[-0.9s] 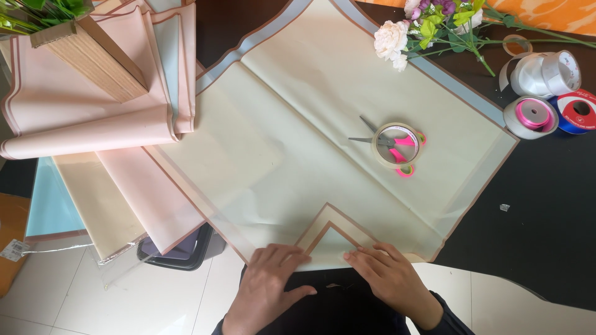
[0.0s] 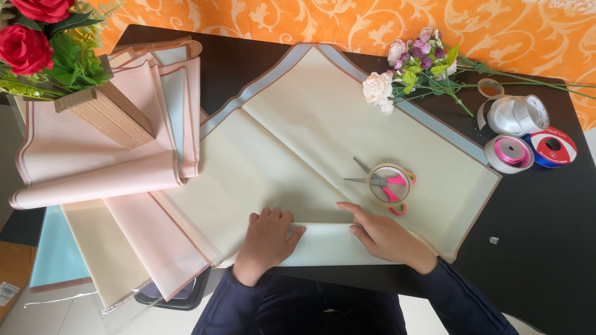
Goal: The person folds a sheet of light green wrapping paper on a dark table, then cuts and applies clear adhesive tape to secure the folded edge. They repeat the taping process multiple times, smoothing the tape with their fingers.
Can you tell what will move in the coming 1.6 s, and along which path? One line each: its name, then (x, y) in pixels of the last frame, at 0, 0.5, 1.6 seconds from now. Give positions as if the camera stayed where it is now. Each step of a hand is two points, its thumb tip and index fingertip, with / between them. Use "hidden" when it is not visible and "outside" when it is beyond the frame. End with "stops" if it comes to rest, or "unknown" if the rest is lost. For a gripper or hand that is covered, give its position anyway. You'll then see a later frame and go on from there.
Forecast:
left hand: (302, 229)/(289, 228) (327, 240)/(328, 222) (333, 245)/(325, 219)
right hand: (355, 229)/(341, 205) (348, 226)/(332, 205) (345, 243)/(336, 228)

